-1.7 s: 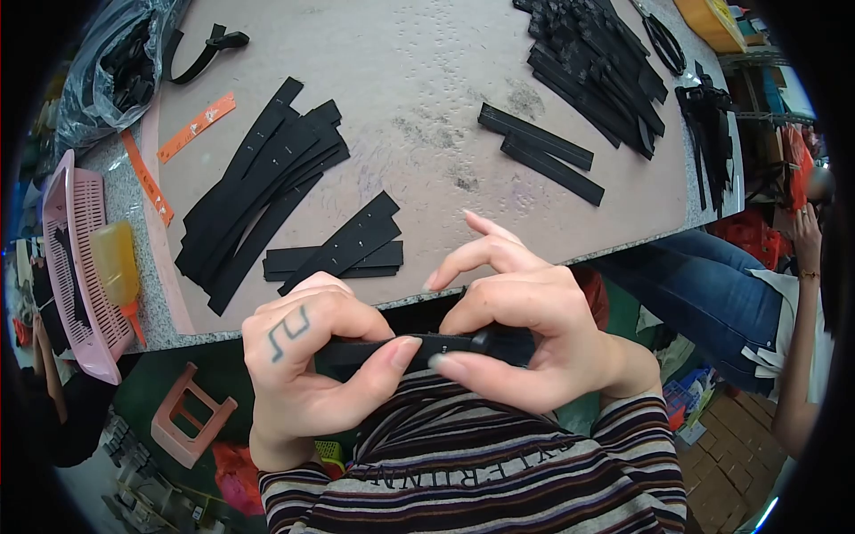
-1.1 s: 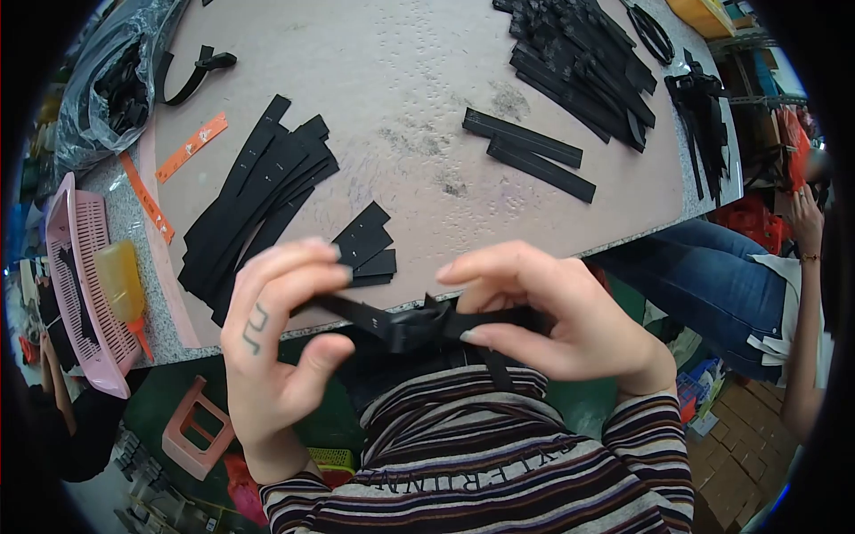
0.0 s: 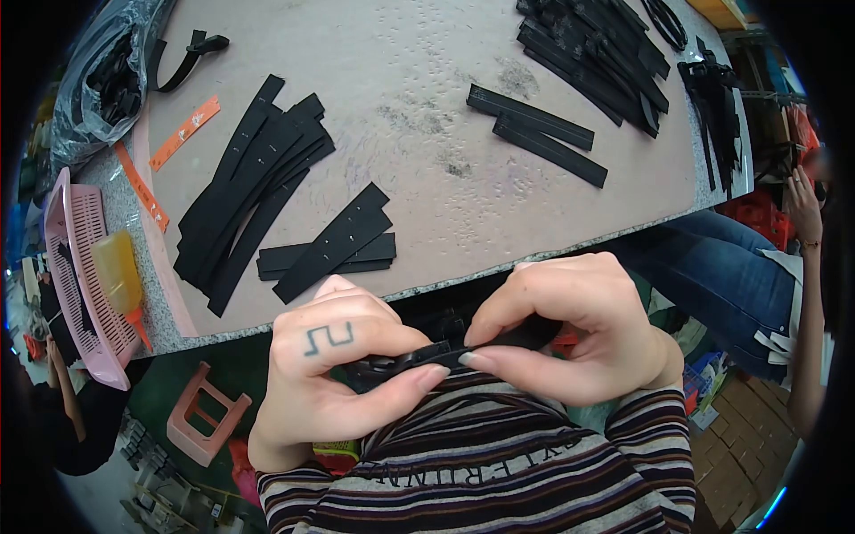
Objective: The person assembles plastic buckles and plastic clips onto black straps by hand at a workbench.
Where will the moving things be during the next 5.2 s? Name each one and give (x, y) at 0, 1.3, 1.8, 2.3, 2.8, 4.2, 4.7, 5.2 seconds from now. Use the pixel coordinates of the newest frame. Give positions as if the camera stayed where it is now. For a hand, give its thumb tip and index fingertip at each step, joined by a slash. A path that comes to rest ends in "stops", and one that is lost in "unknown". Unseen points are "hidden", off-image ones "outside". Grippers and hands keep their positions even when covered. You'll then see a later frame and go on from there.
black buckle with straps: (434, 355) (441, 361) (515, 347) (621, 309) (753, 210) (749, 113) hidden hidden
left hand: (438, 379)/(419, 352) (412, 351)/(435, 344) (462, 351)/(454, 353) (581, 303)/(568, 306) (556, 297)/(571, 236) (521, 300)/(563, 263) (493, 324)/(526, 296) (425, 323)/(442, 307)
right hand: (485, 358)/(486, 336) (470, 377)/(478, 372) (547, 362)/(544, 361) (610, 329)/(590, 329) (747, 227)/(734, 201) (735, 135)/(743, 117) (646, 183)/(655, 187) (275, 87)/(277, 65)

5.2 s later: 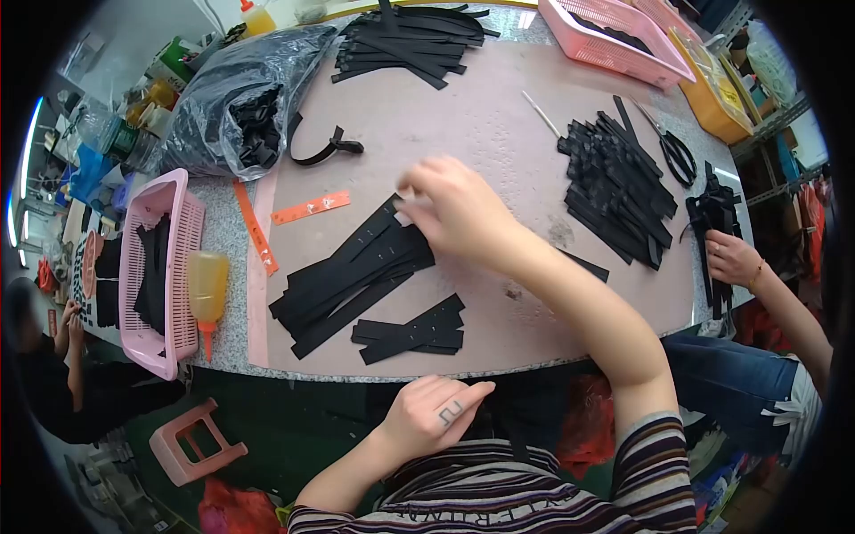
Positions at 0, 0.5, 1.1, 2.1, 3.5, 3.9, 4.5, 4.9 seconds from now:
black buckle with strap: (345, 146) (385, 192) (500, 342) (496, 383) (532, 365) (475, 344) (499, 391) (502, 393)
short black strap: (414, 335) (414, 335) (414, 335) (414, 335) (414, 335) (416, 328) (471, 395) (476, 395)
left hand: (472, 397)/(489, 383) (399, 348)/(381, 326) (444, 348)/(443, 338) (464, 388)/(458, 351) (508, 406)/(505, 372) (423, 331)/(411, 325) (458, 386)/(471, 388) (466, 390)/(477, 389)
right hand: (407, 208)/(411, 193) (389, 201)/(382, 184) (496, 355)/(493, 328) (489, 402)/(483, 382) (533, 372)/(513, 382) (483, 353)/(469, 353) (499, 401)/(484, 396) (500, 404)/(488, 396)

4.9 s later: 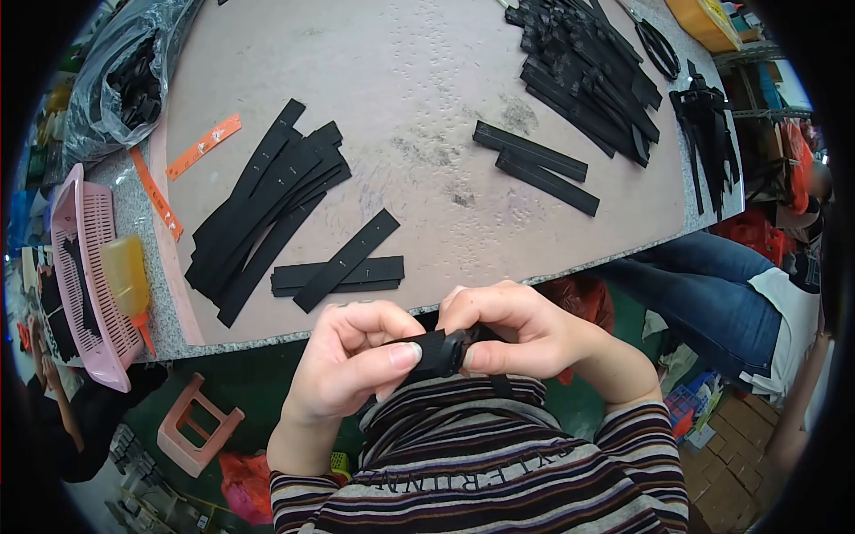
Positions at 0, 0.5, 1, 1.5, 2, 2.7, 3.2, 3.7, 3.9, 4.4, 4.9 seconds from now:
black buckle with strap: (460, 348) (457, 357) (453, 359) (458, 358) (467, 354) (467, 340) (445, 330) (442, 331) (435, 341) (444, 350) (462, 366)
short black strap: (425, 352) (415, 367) (402, 363) (411, 361) (434, 359) (442, 332) (432, 312) (427, 314) (420, 323) (424, 344) (410, 370)
left hand: (407, 352)/(424, 345) (415, 374)/(420, 359) (425, 375)/(428, 361) (427, 368)/(425, 354) (414, 354)/(423, 351) (453, 385)/(435, 354) (416, 347)/(393, 339) (410, 349)/(394, 351) (397, 355)/(387, 360) (445, 397)/(397, 325) (377, 316)/(409, 303)
right hand: (459, 365)/(441, 353) (456, 374)/(442, 356) (456, 381)/(448, 362) (462, 376)/(453, 359) (470, 363)/(457, 355) (452, 361)/(462, 345) (457, 346)/(452, 320) (451, 344)/(451, 321) (445, 356)/(447, 330) (453, 371)/(453, 338) (475, 356)/(453, 348)

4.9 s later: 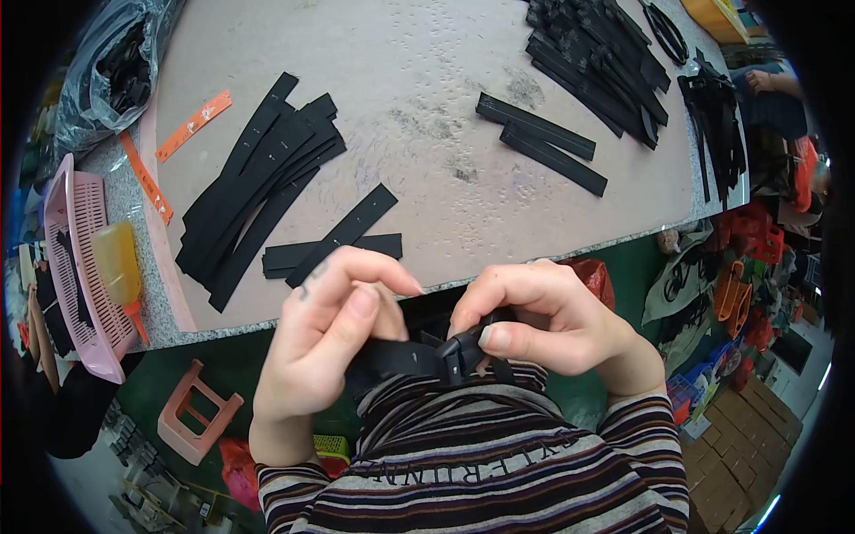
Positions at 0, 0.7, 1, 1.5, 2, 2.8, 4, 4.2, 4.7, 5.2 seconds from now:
black buckle with strap: (465, 352) (466, 366) (479, 356) (489, 337) (494, 334) (512, 314) (721, 135) (716, 112) (724, 98) hidden
short black strap: (407, 359) (390, 376) (391, 375) (410, 342) (413, 332) (442, 317) hidden hidden hidden hidden
left hand: (372, 298)/(407, 283) (420, 387)/(420, 362) (440, 373)/(428, 347) (406, 338)/(383, 337) (413, 329)/(384, 323) (446, 301)/(421, 301) (438, 268)/(440, 252) (440, 272)/(444, 261) stops
right hand: (478, 342)/(455, 332) (486, 352)/(455, 354) (464, 399)/(460, 359) (461, 359)/(466, 327) (472, 362)/(460, 335) (498, 319)/(510, 335) (709, 140)/(717, 130) (704, 133)/(704, 126) (690, 96)/(700, 99) (693, 99)/(699, 108)

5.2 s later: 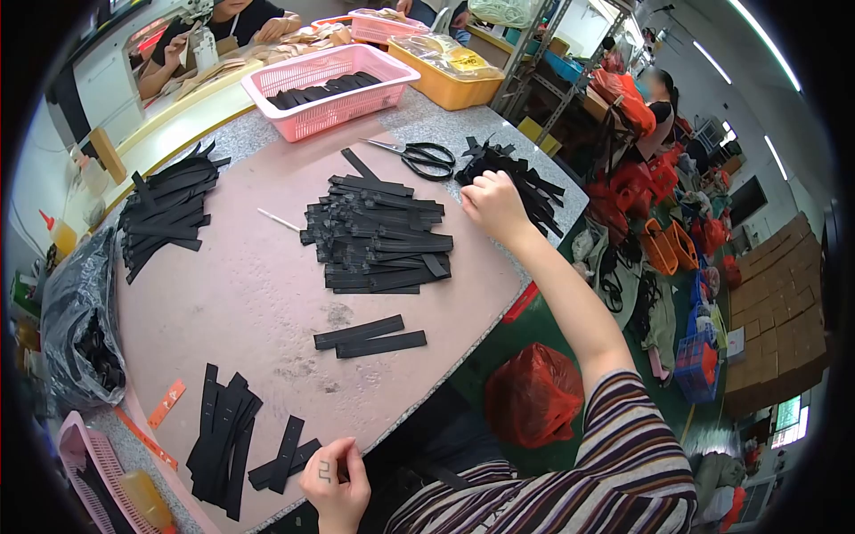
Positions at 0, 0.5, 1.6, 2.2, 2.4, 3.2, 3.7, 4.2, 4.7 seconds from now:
handful of black plastic buckles: hidden hidden hidden (102, 327) (121, 328) (209, 303) stops
black plastic buckle: hidden hidden hidden hidden hidden (157, 366) (243, 351) stops
black plastic buckle: hidden hidden hidden hidden hidden (255, 328) (261, 326) (272, 336) (334, 419)
left hand: (346, 447)/(345, 444) (355, 446)/(353, 444) (102, 334)/(70, 332) (117, 326)/(90, 309) (124, 323)/(109, 314) (167, 367)/(148, 355) (225, 360)/(212, 331) (255, 449)/(247, 432) (282, 449)/(270, 443)
right hand: (465, 201)/(473, 202) (417, 262)/(427, 262) (323, 404)/(326, 401) (320, 404)/(325, 398) (321, 403)/(326, 397) (322, 405)/(323, 401) (259, 331)/(263, 314) (283, 346)/(279, 328) (334, 429)/(321, 411)

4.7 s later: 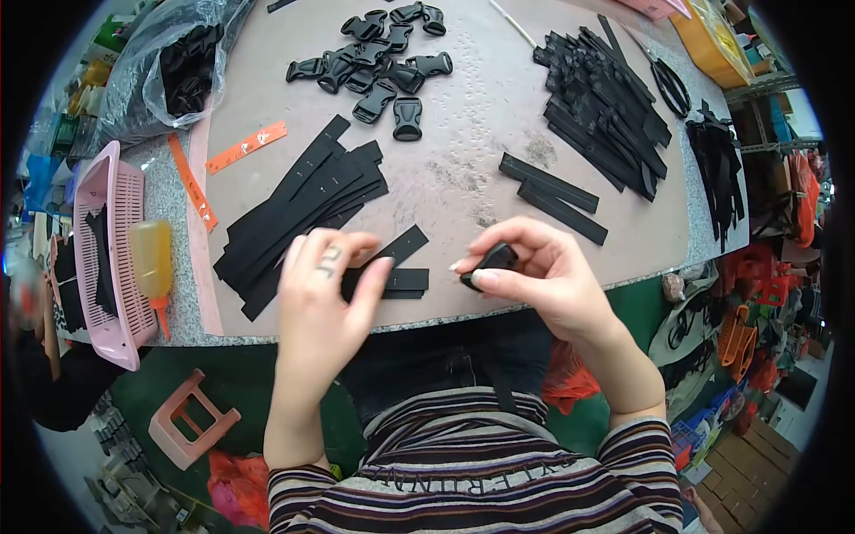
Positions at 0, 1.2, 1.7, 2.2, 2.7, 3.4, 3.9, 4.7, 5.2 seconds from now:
black plastic buckle: (490, 266) (422, 202) (393, 172) (435, 281) (444, 302) (454, 300) (460, 340) (480, 369) (530, 278)
long black strap: hidden (326, 192) (230, 164) (375, 281) (385, 316) (414, 297) (392, 346) (423, 389) (507, 336)
left hand: (380, 265)/(370, 249) (331, 192)/(320, 176) (218, 173)/(229, 160) (376, 298)/(366, 286) (397, 308)/(393, 292) (405, 310)/(411, 283) (421, 349)/(409, 326) (438, 397)/(426, 386) (404, 283)/(381, 263)
right hand: (483, 278)/(479, 247) (432, 210)/(422, 198) (397, 170)/(390, 162) (448, 280)/(422, 269) (434, 313)/(443, 287) (444, 315)/(451, 290) (461, 358)/(439, 334) (479, 393)/(460, 378) (524, 287)/(485, 281)

